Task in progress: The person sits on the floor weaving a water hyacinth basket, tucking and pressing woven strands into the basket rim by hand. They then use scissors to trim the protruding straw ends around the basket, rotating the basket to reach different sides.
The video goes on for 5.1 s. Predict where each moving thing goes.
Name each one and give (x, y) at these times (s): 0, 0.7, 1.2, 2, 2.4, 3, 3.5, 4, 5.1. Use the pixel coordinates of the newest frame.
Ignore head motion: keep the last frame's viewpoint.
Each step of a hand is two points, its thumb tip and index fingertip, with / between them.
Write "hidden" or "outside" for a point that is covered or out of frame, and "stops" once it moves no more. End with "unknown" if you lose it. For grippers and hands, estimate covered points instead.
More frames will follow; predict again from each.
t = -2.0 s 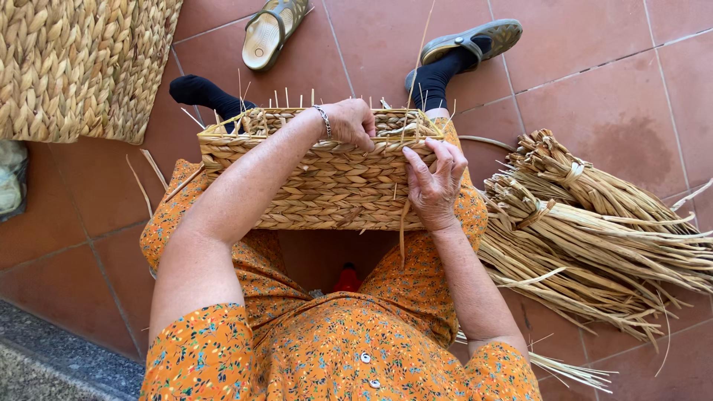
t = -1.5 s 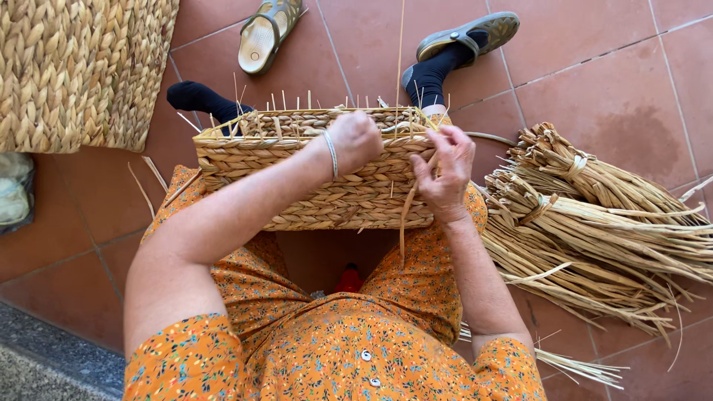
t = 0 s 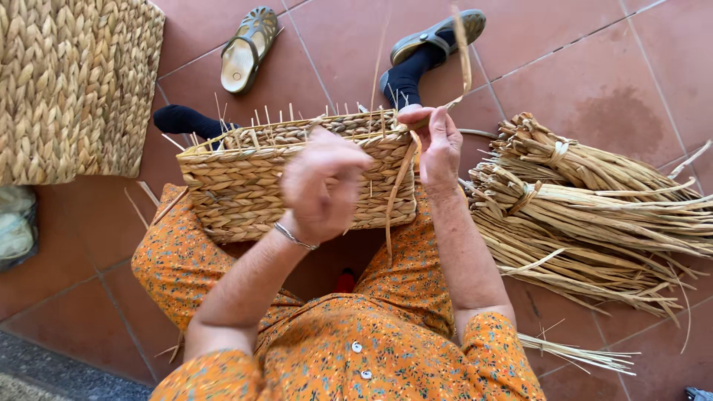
left hand: (371, 155)/(377, 149) (396, 151)/(399, 142) (402, 161)/(408, 144) (380, 179)/(388, 162) (390, 145)/(387, 132) (357, 141)/(351, 138) (363, 163)/(363, 157) (365, 158)/(366, 151) (369, 151)/(373, 134)
right hand: (439, 109)/(412, 116) (472, 126)/(464, 156) (392, 189)/(383, 169) (419, 139)/(419, 135) (407, 136)/(408, 131) (389, 150)/(396, 142) (392, 128)/(402, 125) (395, 137)/(390, 130) (388, 140)/(384, 134)

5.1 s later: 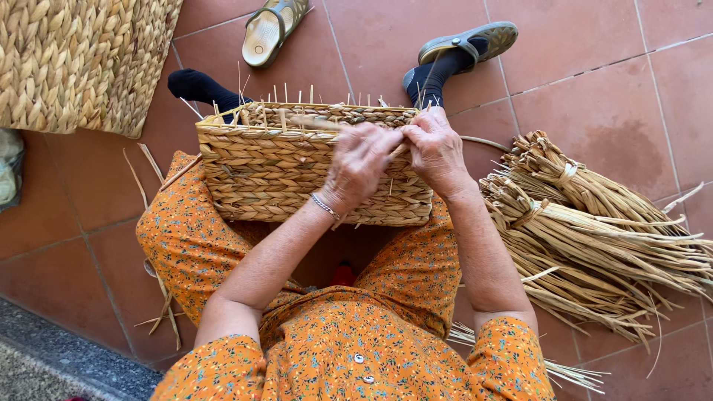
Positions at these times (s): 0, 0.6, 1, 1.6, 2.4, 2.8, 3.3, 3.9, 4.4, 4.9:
left hand: (387, 147)/(396, 132) (360, 148)/(356, 138) (364, 149)/(359, 145) (374, 168)/(365, 137) (378, 146)/(376, 139) (398, 145)/(397, 143) (352, 130)/(350, 121) (354, 155)/(350, 155) (367, 180)/(374, 159) (376, 142)/(368, 145)
right hand: (407, 139)/(404, 133) (399, 129)/(404, 125) (402, 115)/(408, 118) (410, 105)/(413, 109) (401, 131)/(399, 125) (406, 124)/(404, 120) (396, 133)/(396, 129) (397, 125)/(399, 126) (390, 128)/(384, 119) (389, 130)/(390, 126)

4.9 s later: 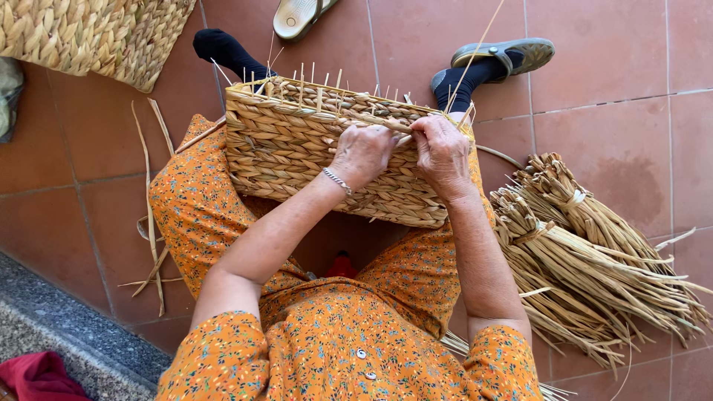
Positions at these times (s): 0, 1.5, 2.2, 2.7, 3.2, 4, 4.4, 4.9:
left hand: (395, 139)/(386, 140) (365, 170)/(378, 136) (372, 130)/(371, 121) (395, 125)/(390, 124) (367, 120)/(371, 106) (356, 153)/(366, 132) (367, 129)/(365, 114) (387, 121)/(385, 114)
right hand: (413, 130)/(415, 126) (408, 125)/(410, 115) (398, 138)/(395, 125) (406, 127)/(407, 121) (396, 130)/(393, 126) (394, 124)/(389, 115) (389, 133)/(387, 123) (394, 123)/(394, 119)

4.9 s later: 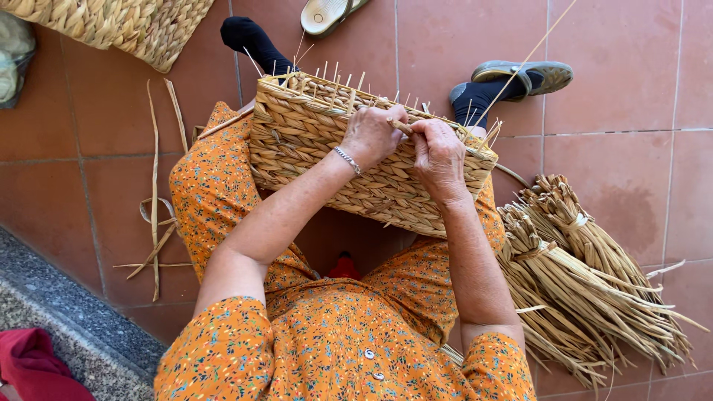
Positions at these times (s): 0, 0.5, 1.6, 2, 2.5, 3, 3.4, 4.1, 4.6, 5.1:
left hand: (403, 129)/(402, 121) (381, 133)/(388, 121) (366, 136)/(378, 127) (368, 141)/(382, 129) (372, 105)/(375, 103) (401, 132)/(409, 134) (398, 143)/(407, 142) (398, 142)/(397, 142) (369, 124)/(359, 123) (249, 111)/(224, 86)
right hand: (413, 132)/(413, 129) (404, 134)/(404, 130) (389, 152)/(387, 147) (399, 143)/(396, 125) (402, 155)/(400, 134) (400, 151)/(401, 135) (397, 147)/(400, 136) (412, 157)/(419, 127) (500, 170)/(511, 159) (464, 179)/(479, 163)

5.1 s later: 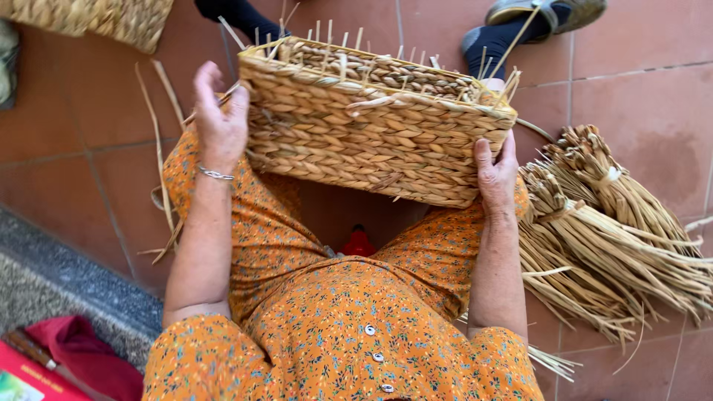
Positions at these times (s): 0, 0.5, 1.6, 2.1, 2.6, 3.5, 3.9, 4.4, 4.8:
woven water hyacinth basket: (371, 127) (378, 119) (385, 118) (388, 121) (389, 118) (385, 121) (384, 119) (389, 126) (381, 129)
left hand: (245, 86)/(214, 60) (264, 92)/(257, 84) (388, 85)/(385, 86) (381, 74)/(394, 87) (389, 90)/(400, 88) (390, 94)/(402, 92) (391, 95)/(398, 94) (393, 89)/(383, 89) (363, 69)/(357, 72)
right hand: (481, 140)/(497, 119) (491, 129)/(494, 116) (401, 90)/(399, 77) (391, 104)/(389, 88) (398, 100)/(395, 84) (393, 102)/(393, 89) (393, 93)/(398, 91) (453, 93)/(457, 90) (533, 141)/(544, 134)

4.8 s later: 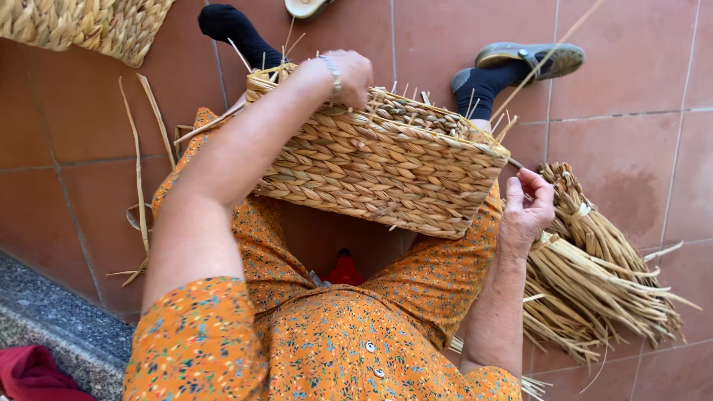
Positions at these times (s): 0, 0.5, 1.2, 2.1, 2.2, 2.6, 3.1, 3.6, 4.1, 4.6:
woven water hyacinth basket: (370, 156) (361, 148) (362, 125) (314, 103) (308, 100) (307, 84) (323, 106) (340, 112) (343, 118) (349, 121)
dark metal scissors: hidden hidden hidden (428, 202) (428, 202) (418, 211) (429, 213) (439, 230) (450, 247) (463, 228)
left hand: (355, 98)/(349, 101) (239, 120)/(211, 93) (242, 86)/(226, 68) (310, 148)/(312, 138) (294, 139)/(301, 131) (287, 131)/(288, 127) (321, 145)/(314, 145) (342, 153)/(338, 152) (342, 156)/(344, 151) (362, 146)/(358, 145)
right hand: (513, 177)/(523, 171) (490, 160)/(485, 144) (460, 171)/(474, 152) (475, 299)/(471, 300) (434, 296)/(432, 299) (398, 222)/(407, 218) (419, 228)/(427, 219) (427, 226)/(440, 214) (447, 227)/(447, 222) (446, 245)/(474, 221)

